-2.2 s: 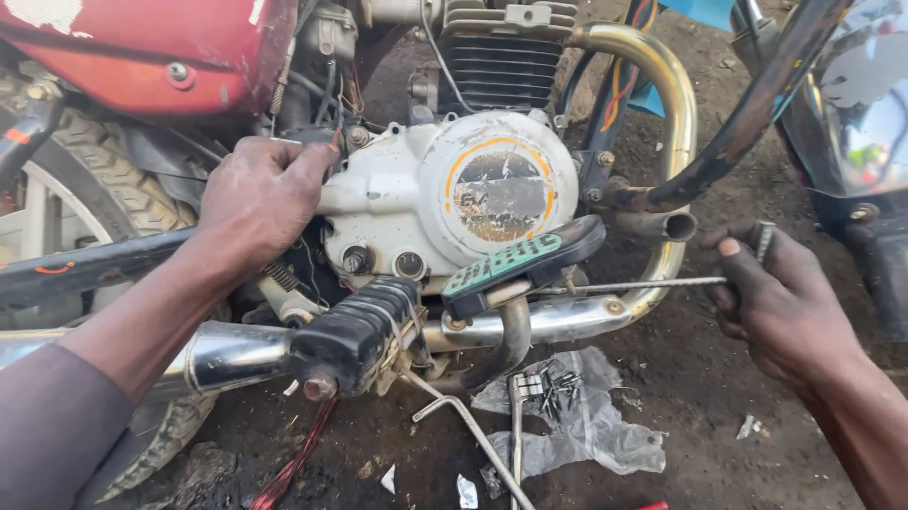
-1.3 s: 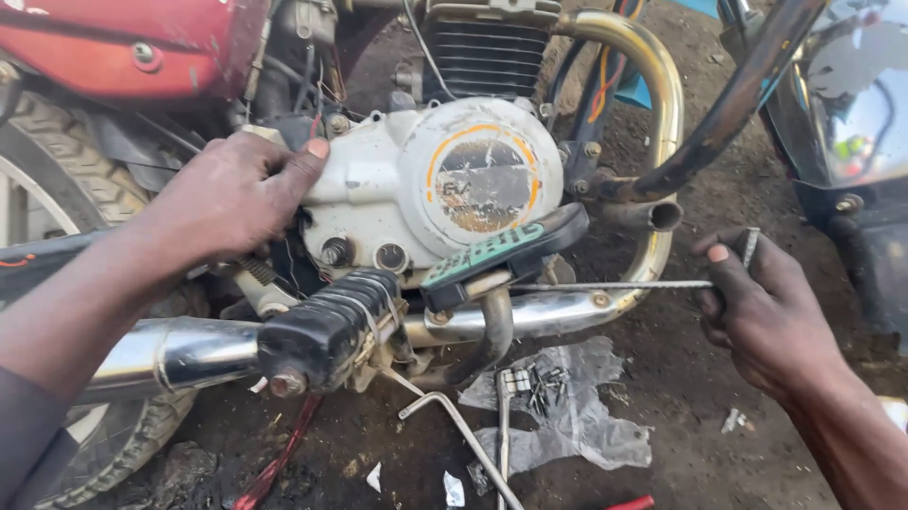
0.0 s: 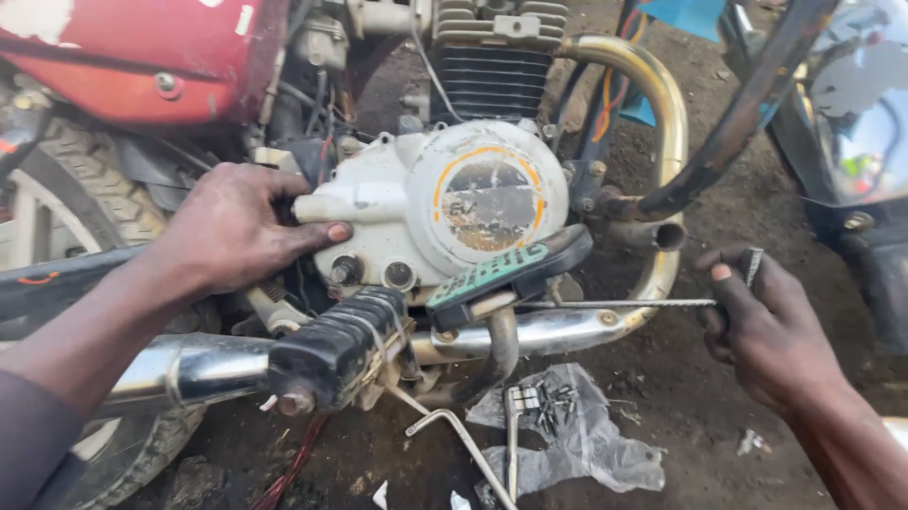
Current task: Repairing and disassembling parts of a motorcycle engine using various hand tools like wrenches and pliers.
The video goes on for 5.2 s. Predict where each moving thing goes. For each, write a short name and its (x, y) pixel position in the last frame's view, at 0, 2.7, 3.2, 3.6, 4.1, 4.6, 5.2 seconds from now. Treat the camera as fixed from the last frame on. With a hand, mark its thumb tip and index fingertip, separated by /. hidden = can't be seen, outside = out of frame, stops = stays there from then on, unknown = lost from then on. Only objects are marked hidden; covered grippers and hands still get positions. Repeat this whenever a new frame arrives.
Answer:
T-handle socket wrench: (653, 303) outside outside outside outside (170, 456) (190, 466)
left hand: (346, 230)/(321, 200) (245, 265)/(227, 210) (141, 270)/(172, 242) (208, 241)/(172, 237) (217, 239)/(183, 230) (214, 231)/(172, 241) (204, 231)/(174, 246)
right hand: (715, 258)/(700, 265) outside unknown

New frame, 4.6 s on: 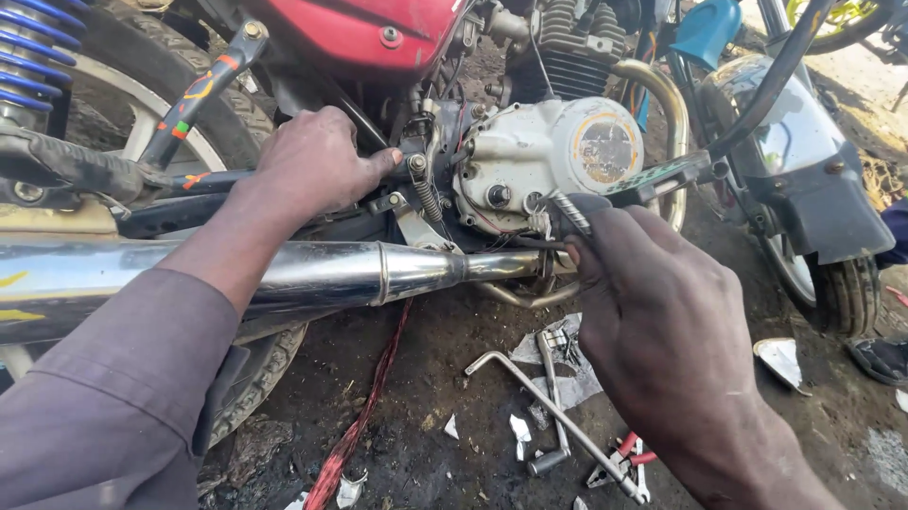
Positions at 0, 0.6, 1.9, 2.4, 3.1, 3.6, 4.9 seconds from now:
T-handle socket wrench: (553, 245) (576, 246) (599, 217) (545, 215) (581, 170) (567, 210) (576, 151)
left hand: (399, 153)/(341, 165) (394, 151)/(346, 169) (554, 209)/(562, 156) (557, 238)/(573, 222) (558, 199)/(576, 187) (523, 222)/(578, 172) (560, 216)/(565, 166)
right hand: (573, 252)/(580, 237) (595, 241)/(625, 279) (670, 193)/(493, 195) (558, 118)/(548, 120) (604, 123)/(544, 77) (563, 206)/(525, 183) (596, 130)/(513, 121)

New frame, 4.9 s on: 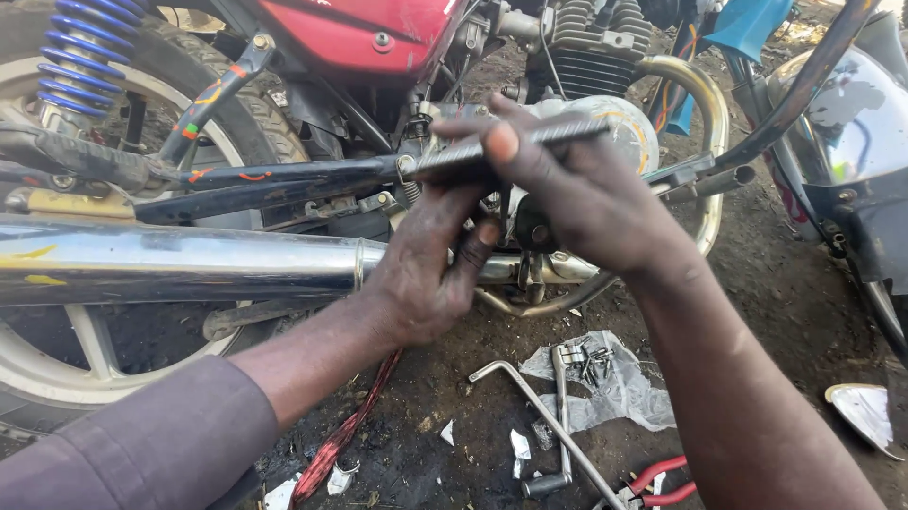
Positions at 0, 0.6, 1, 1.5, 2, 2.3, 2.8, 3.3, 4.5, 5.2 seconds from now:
T-handle socket wrench: (506, 159) (451, 183) (505, 165) (486, 159) (503, 162) (485, 160) (479, 170) (483, 162) (489, 157) (503, 162)
left hand: (494, 228)/(512, 175) (497, 201)/(494, 177) (486, 194)/(500, 207) (494, 206)/(506, 175) (501, 205)/(522, 185) (476, 209)/(498, 163) (475, 212)/(507, 216) (490, 220)/(496, 205) (489, 208)/(528, 185) (476, 213)/(526, 172)
right hand: (494, 136)/(443, 128) (482, 174)/(439, 172) (457, 182)/(415, 141) (444, 181)/(441, 123) (488, 146)/(472, 84) (418, 189)/(437, 152) (529, 178)/(416, 86) (497, 113)/(475, 130) (485, 90)/(492, 65) (537, 105)/(532, 98)

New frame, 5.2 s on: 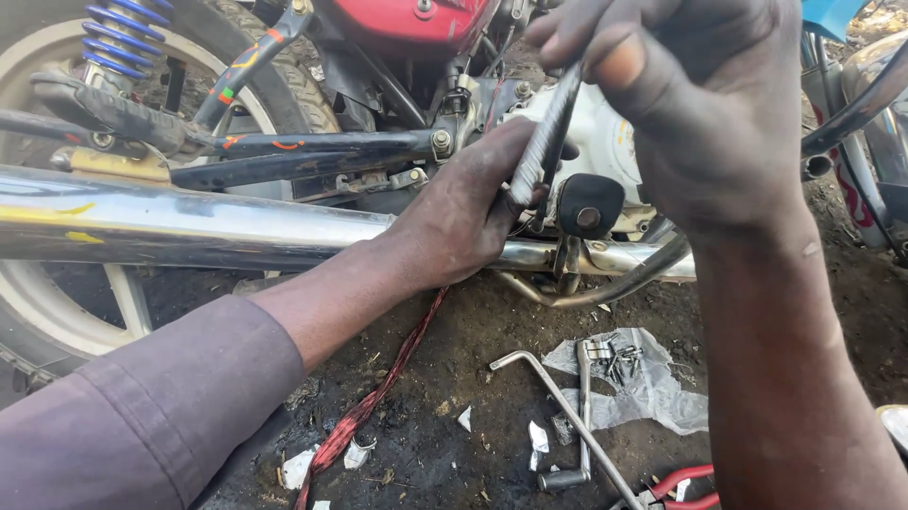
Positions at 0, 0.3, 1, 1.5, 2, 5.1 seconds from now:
T-handle socket wrench: (550, 135) (543, 154) (566, 120) (549, 116) (540, 131) (725, 85)
left hand: (512, 193)/(572, 150) (513, 211)/(536, 205) (542, 196)/(547, 172) (520, 195)/(577, 160) (541, 201)/(552, 142) (521, 204)/(484, 228)
right hand: (606, 59)/(595, 57) (627, 5)/outside (594, 71)/(570, 67) (536, 112)/(543, 89) (540, 111)/(510, 86) (872, 38)/outside

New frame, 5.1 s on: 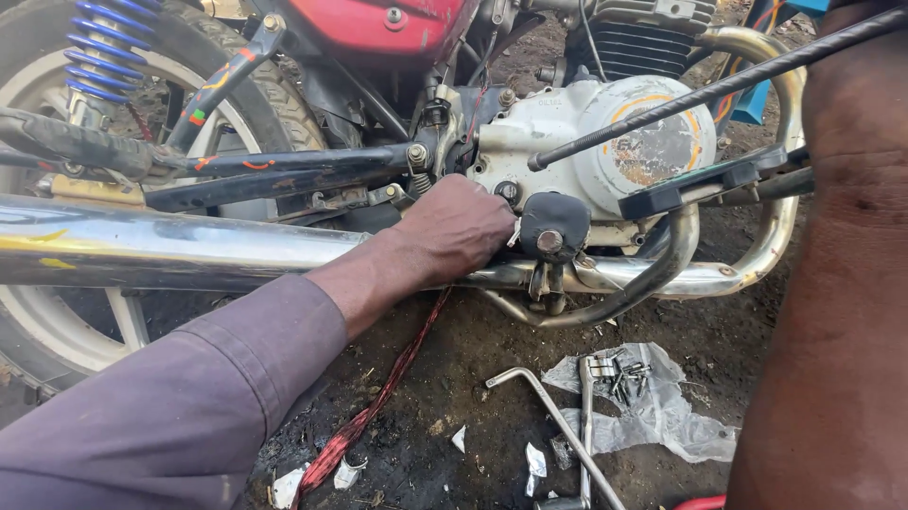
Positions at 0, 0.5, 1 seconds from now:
T-handle socket wrench: (724, 88) (697, 96) (654, 109)

